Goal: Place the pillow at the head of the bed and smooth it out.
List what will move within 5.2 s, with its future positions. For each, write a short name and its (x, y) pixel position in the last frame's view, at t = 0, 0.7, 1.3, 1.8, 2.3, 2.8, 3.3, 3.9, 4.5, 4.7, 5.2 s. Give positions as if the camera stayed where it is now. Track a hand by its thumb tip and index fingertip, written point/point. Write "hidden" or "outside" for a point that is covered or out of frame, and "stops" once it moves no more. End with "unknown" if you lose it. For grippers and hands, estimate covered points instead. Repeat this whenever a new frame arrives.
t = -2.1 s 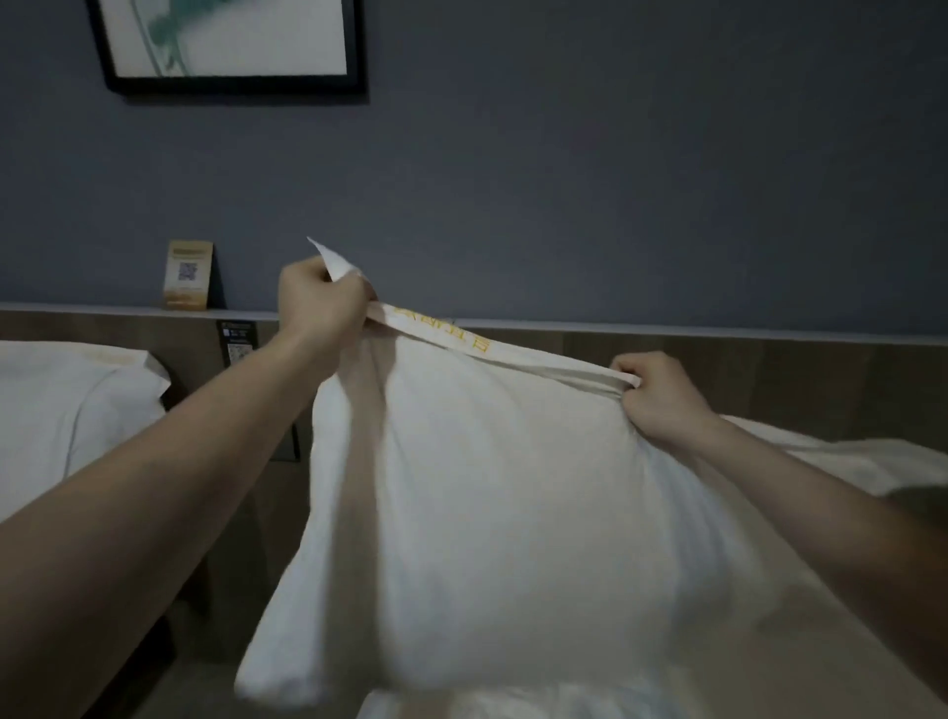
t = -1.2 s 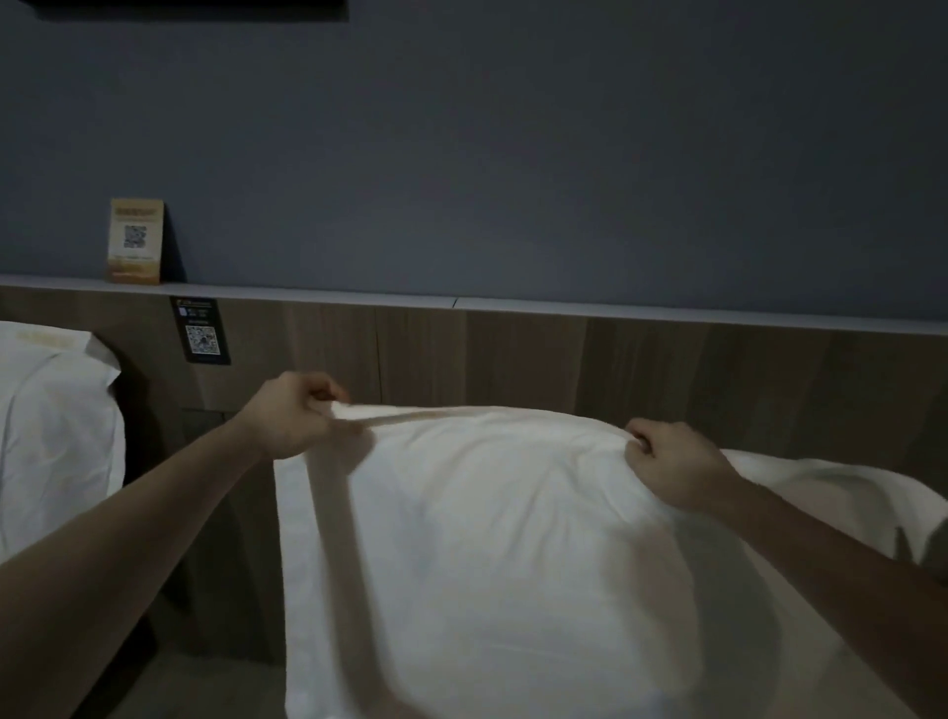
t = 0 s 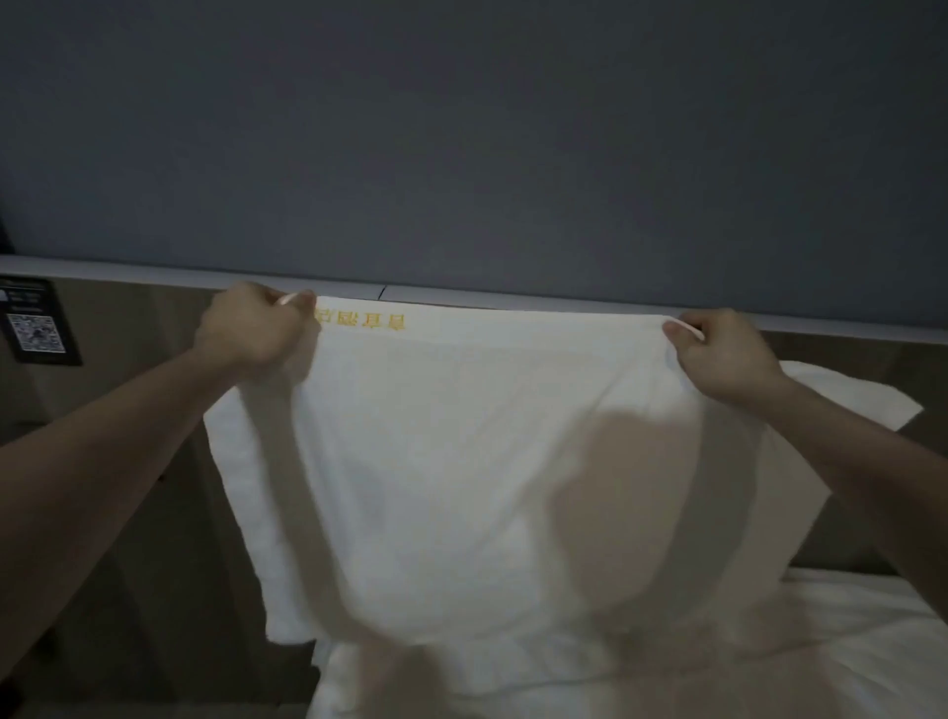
white pillow with yellow lettering: (518, 477) (522, 544) (545, 534) (541, 525) (519, 503) (517, 533) (506, 538) (511, 537) (512, 539) (513, 540) (497, 551)
left hand: (310, 291)/(296, 330) (311, 421)/(273, 431) (402, 521)/(357, 518) (374, 511)/(352, 514) (347, 476)/(302, 497) (336, 491)/(301, 523) (303, 458)/(254, 444) (344, 445)/(336, 420) (330, 524)/(299, 542) (332, 543)/(309, 560) (278, 555)/(273, 593)
right hand: (670, 323)/(692, 355) (687, 424)/(722, 413) (742, 529)/(762, 543) (762, 508)/(760, 529) (744, 499)/(740, 524) (754, 535)/(757, 564) (716, 468)/(743, 453) (719, 394)/(740, 387) (741, 533)/(753, 561) (747, 530)/(746, 580) (727, 541)/(719, 575)

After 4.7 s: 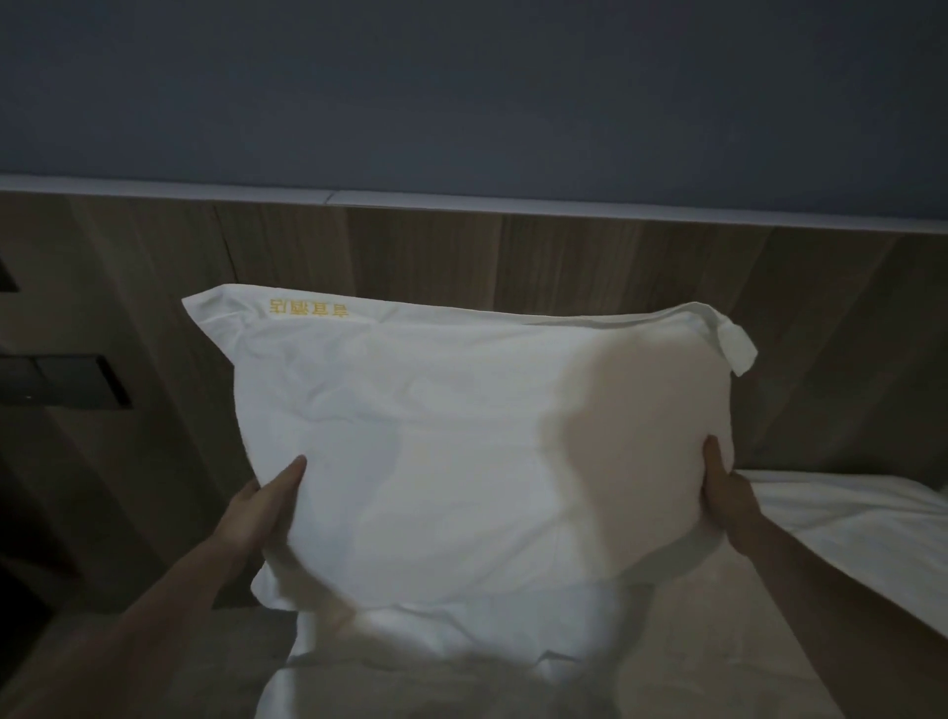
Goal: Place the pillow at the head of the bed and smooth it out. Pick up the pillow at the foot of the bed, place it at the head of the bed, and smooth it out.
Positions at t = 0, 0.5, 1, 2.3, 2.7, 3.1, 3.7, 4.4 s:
white pillow with yellow lettering: (489, 452) (473, 463) (479, 435) (470, 451) (458, 438) stops
left hand: (301, 457)/(285, 476) (250, 471)/(248, 505) (240, 458)/(248, 480) (349, 538)/(335, 464) (340, 690)/(330, 621) outside/(311, 654) outside/(211, 662) outside
right hand: (716, 432)/(714, 479) (696, 443)/(688, 476) (734, 450)/(720, 463) (635, 512)/(655, 488) (496, 621)/(537, 576) (423, 708)/(434, 650) (383, 670)/(431, 645) outside

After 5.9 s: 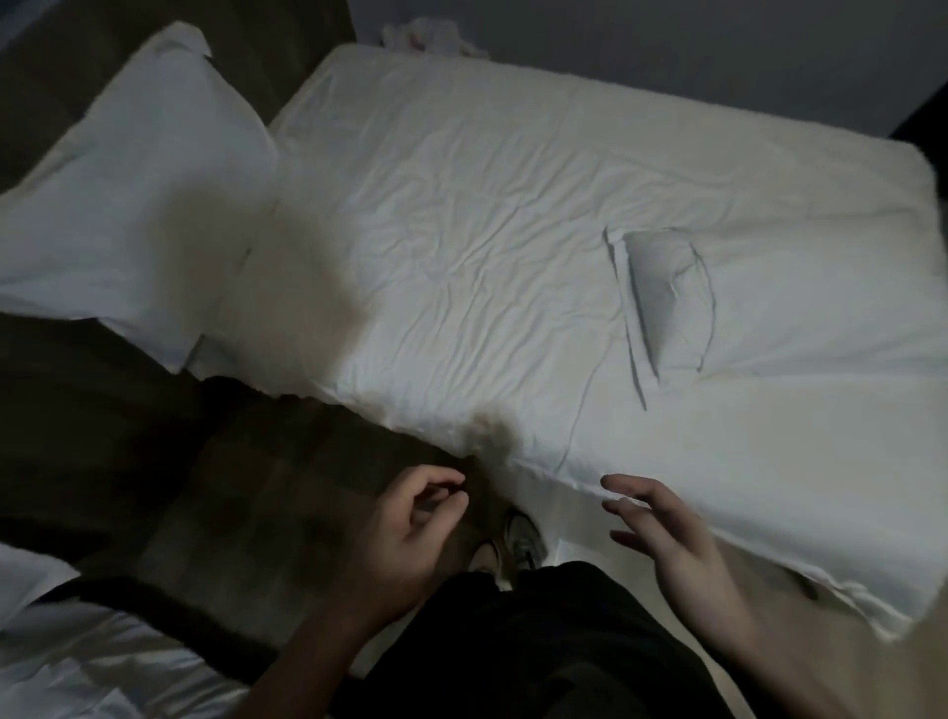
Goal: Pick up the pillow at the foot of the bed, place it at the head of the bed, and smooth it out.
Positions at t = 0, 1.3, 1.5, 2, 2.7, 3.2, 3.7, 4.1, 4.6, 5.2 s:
white pillow with yellow lettering: (800, 299) (800, 299) (800, 299) (800, 299) (800, 299) (800, 299) (800, 299) (800, 299) (800, 299) (818, 275)
left hand: (459, 498)/(465, 484) outside outside outside outside outside outside outside outside (909, 273)/(929, 283)
right hand: (618, 492)/(605, 485) outside outside outside outside outside outside outside outside (889, 205)/(863, 206)

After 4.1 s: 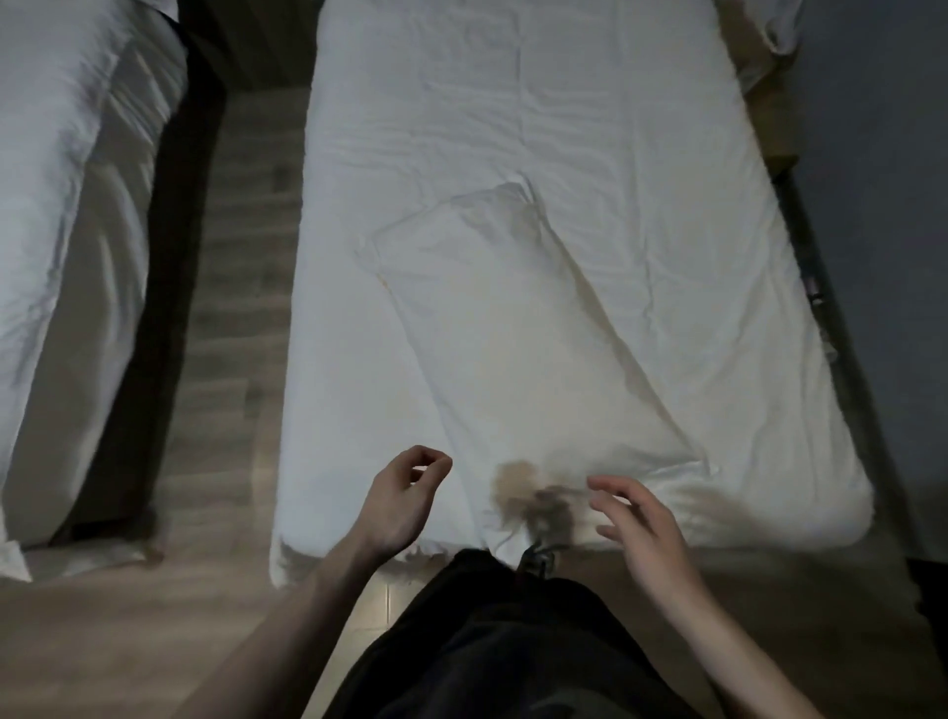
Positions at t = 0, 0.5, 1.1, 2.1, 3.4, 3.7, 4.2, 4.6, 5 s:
white pillow with yellow lettering: (521, 360) (521, 360) (519, 354) (574, 415) (793, 600) (887, 551) outside (943, 344) outside
left hand: (446, 456)/(453, 467) (464, 428)/(455, 449) (500, 377)/(499, 404) (665, 499)/(651, 514) (895, 608)/(937, 630) outside outside outside/(942, 252) outside
right hand: (597, 498)/(586, 484) (609, 417)/(608, 409) (615, 372)/(635, 378) (596, 376)/(581, 370) outside outside outside outside outside

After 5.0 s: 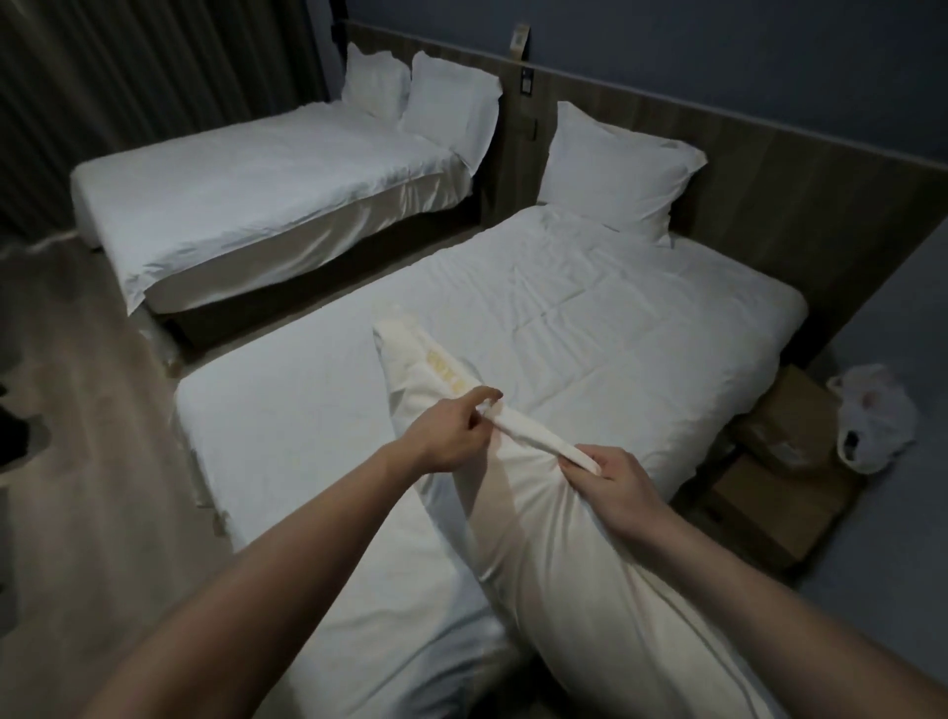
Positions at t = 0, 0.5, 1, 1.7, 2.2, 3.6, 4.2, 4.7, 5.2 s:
white pillow with yellow lettering: (570, 563) (664, 497) (682, 384) (743, 300) (757, 279) (794, 233) (798, 237) (805, 238) (786, 259)
left hand: (486, 421)/(500, 398) (573, 366)/(576, 376) (622, 284)/(624, 292) (689, 210)/(693, 215) (711, 182)/(711, 190) (779, 157)/(778, 161) (792, 162)/(788, 164) (799, 161)/(792, 162) (786, 189)/(767, 193)
right hand: (564, 461)/(587, 484) (678, 391)/(700, 414) (706, 309)/(734, 319) (757, 235)/(781, 240) (777, 209)/(797, 211) (818, 180)/(827, 187) (848, 180)/(844, 189) (872, 188)/(871, 189) (906, 212)/(901, 216)

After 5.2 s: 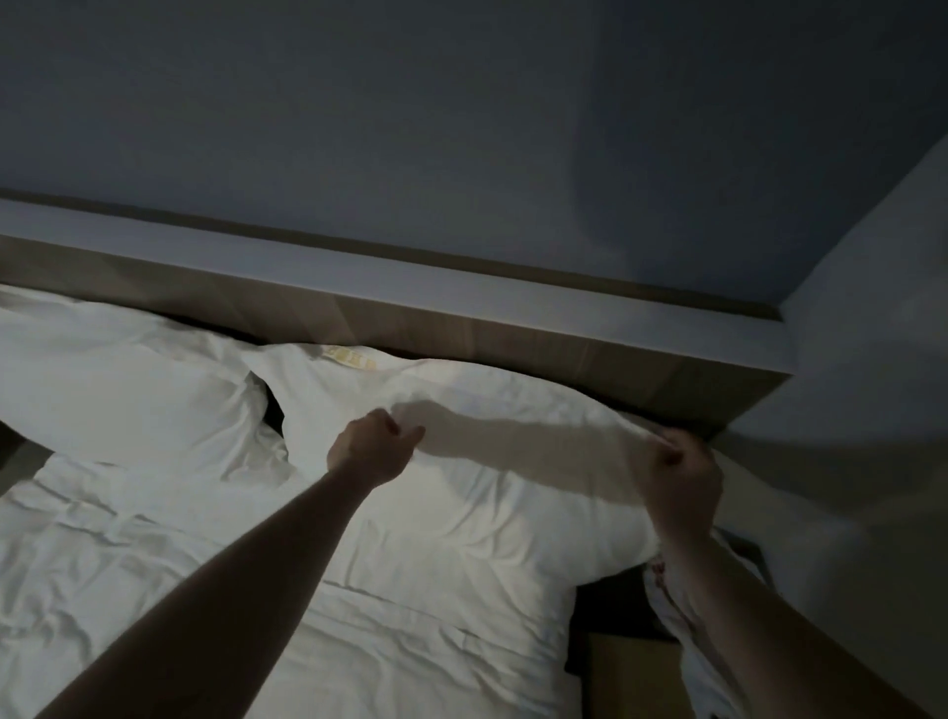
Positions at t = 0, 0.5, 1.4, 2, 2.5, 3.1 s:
white pillow with yellow lettering: (504, 467) (514, 469) (480, 468) (501, 464) stops
left hand: (422, 425)/(394, 432) (465, 438)/(458, 478) (325, 370)/(336, 356) (333, 379)/(306, 361) (363, 422)/(321, 402) (388, 485)/(377, 426)
right hand: (665, 443)/(657, 435) (606, 420)/(624, 414) (398, 368)/(390, 364) (418, 392)/(403, 368) (548, 492)/(563, 461) (546, 490)/(569, 445)

